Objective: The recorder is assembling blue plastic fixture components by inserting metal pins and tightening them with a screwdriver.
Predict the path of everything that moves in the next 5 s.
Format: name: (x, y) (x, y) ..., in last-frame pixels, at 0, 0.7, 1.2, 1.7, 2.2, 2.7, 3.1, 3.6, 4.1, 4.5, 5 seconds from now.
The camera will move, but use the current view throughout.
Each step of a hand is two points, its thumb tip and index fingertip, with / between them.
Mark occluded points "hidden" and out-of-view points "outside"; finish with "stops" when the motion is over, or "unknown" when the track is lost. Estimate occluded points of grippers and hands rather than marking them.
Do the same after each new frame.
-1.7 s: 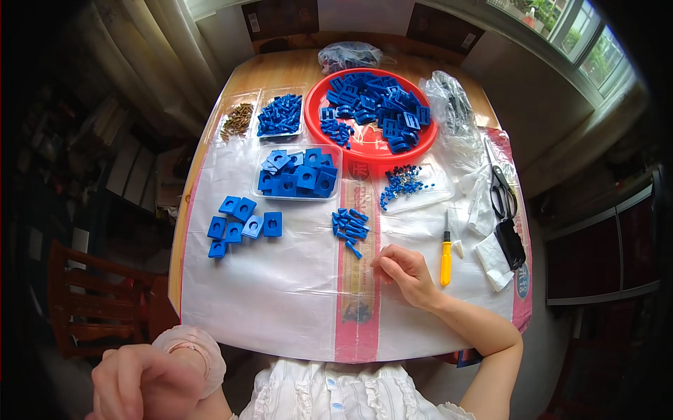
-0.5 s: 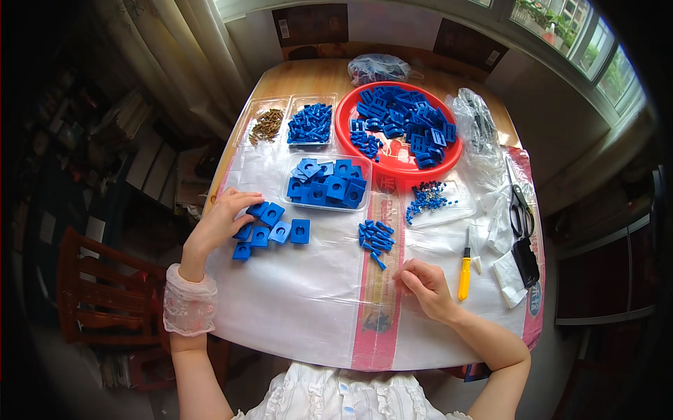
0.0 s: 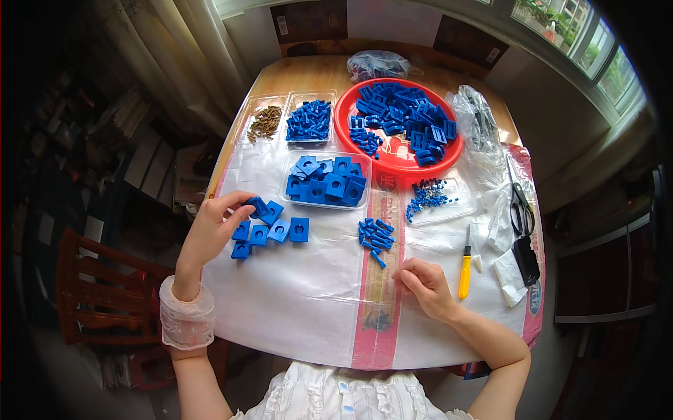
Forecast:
blue square plastic base: (256, 207) (339, 281) stops
blue square plastic base: (242, 230) (242, 230) (242, 230) (242, 230) (242, 230) (244, 220) (248, 214) stops
left hand: (254, 208)/(257, 201) (300, 234)/(308, 222) (265, 222)/(279, 206) (259, 202)/(264, 198) (231, 227)/(241, 216) (240, 221)/(245, 215) (241, 203)/(243, 197) (241, 260)/(239, 243) (236, 234)/(234, 230) (261, 247)/(261, 230) (255, 236)/(259, 226)

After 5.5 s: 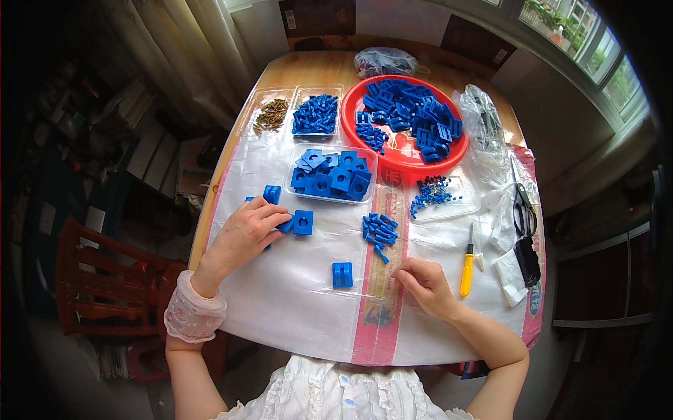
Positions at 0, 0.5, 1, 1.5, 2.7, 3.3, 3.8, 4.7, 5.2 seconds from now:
left hand: (283, 233)/(289, 218) (279, 214)/(282, 207) (303, 233)/(309, 216) (297, 220)/(301, 209) (315, 292)/(317, 293) (311, 302)/(312, 303) (303, 314)/(303, 315) (272, 365)/(269, 367) (273, 334)/(272, 332)

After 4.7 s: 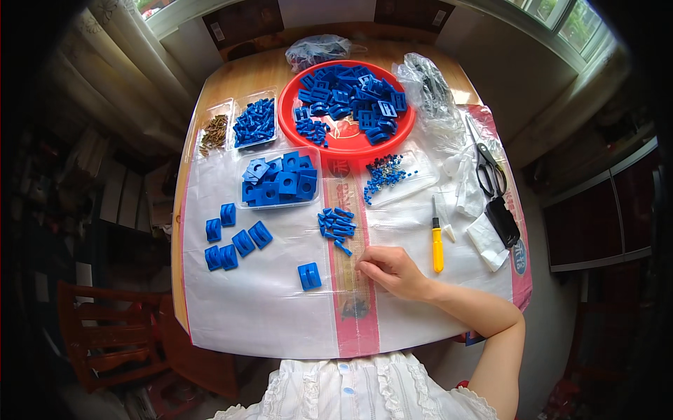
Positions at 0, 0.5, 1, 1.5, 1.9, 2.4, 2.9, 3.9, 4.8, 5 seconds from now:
blue square plastic base: (309, 276) (309, 276) (310, 280) (307, 266) (308, 265) (309, 264) (325, 263) (322, 257) (328, 261) (329, 260)
small blue plastic lever: (344, 249) (344, 249) (344, 249) (344, 249) (344, 249) (344, 249) (342, 249) (348, 277) (375, 259) (362, 272)
left hand: (279, 372)/(277, 374) (259, 347)/(258, 345) (298, 283)/(316, 272) (301, 278)/(303, 261) (310, 273)/(308, 256) (314, 281)/(310, 252) (330, 278)/(323, 250) (346, 287)/(349, 269) (330, 276)/(329, 247) (331, 276)/(330, 246)
right hand: (362, 267)/(361, 268) (364, 266)/(362, 268) (363, 266)/(362, 268) (363, 267)/(362, 268) (362, 266)/(361, 267) (364, 264)/(362, 265) (361, 269)/(345, 256) (358, 280)/(353, 268) (378, 265)/(375, 256) (365, 277)/(363, 270)

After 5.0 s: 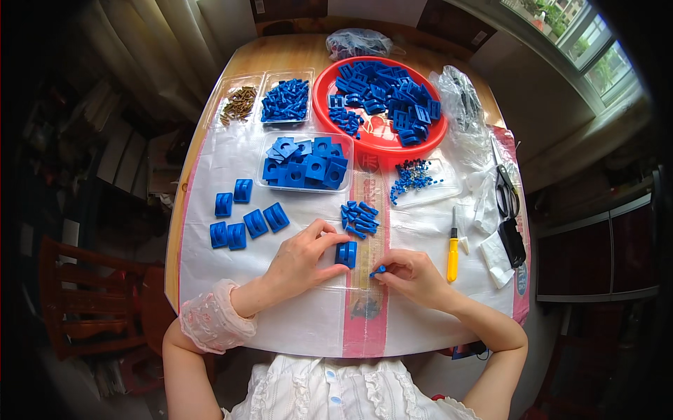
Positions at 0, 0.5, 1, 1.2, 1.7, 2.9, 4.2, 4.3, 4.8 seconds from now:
small blue plastic lever: (379, 271) (356, 243) (348, 250) stops
left hand: (344, 271)/(349, 240) (342, 269)/(347, 239) (341, 269)/(345, 238) (341, 267)/(346, 239) (340, 267)/(344, 240) (343, 268)/(346, 240) (235, 113)/(234, 101) (240, 115)/(239, 102) (243, 116)/(243, 104)
right hand: (380, 277)/(377, 269) (357, 250)/(355, 242) (351, 256)/(352, 248) (350, 257)/(353, 250) (349, 257)/(352, 249) (353, 265)/(353, 233) (448, 238)/(451, 222) (447, 236)/(450, 221) (437, 236)/(439, 225)

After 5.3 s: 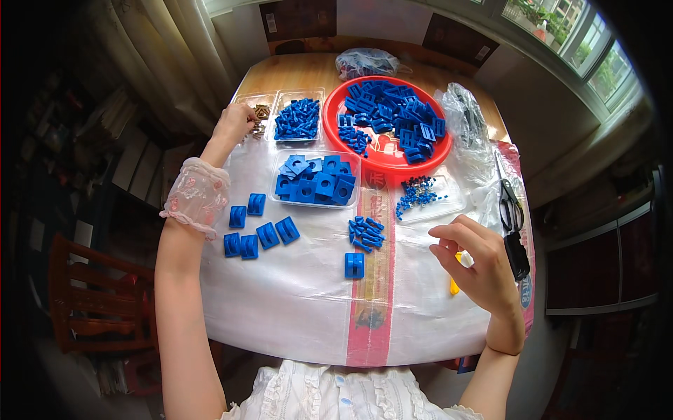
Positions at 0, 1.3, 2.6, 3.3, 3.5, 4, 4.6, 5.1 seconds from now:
bunch of brass pins: (256, 122) (409, 254) stops
brass pin: hidden hidden hidden (412, 233) (411, 233) (408, 247) stops
left hand: (250, 122)/(254, 117) (400, 250)/(411, 237) (399, 240)/(408, 233) (418, 223)/(421, 216) (395, 195)/(401, 188) (235, 100)/(235, 97) (250, 108)/(252, 104) (309, 215)/(313, 211)
right hand: (435, 249)/(438, 239) (445, 230)/(449, 221) (419, 243)/(417, 239) (414, 233)/(411, 236) (418, 242)/(418, 242) (419, 250)/(420, 249) stops

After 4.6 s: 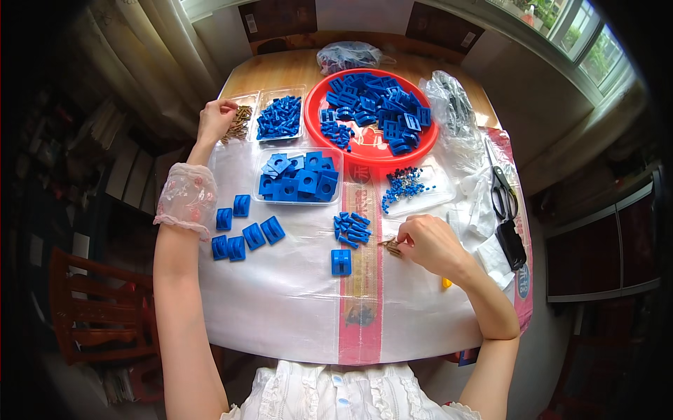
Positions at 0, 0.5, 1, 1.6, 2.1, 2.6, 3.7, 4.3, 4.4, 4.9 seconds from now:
brass pin: (394, 240) (397, 240) (397, 231) (399, 239) (360, 259) (361, 263) stops
left hand: (234, 110)/(236, 106) (291, 214)/(295, 210) (321, 275)/(324, 266) (345, 277)/(346, 250) (346, 279)/(350, 251) (350, 283)/(357, 251) (349, 277)/(357, 254) (343, 268)/(349, 256) stops
right hand: (406, 244)/(406, 241) (409, 241)/(410, 240) (407, 235)/(408, 233) (406, 240)/(402, 235) (368, 260)/(368, 253) (366, 266)/(370, 262) (366, 271)/(369, 265) stops

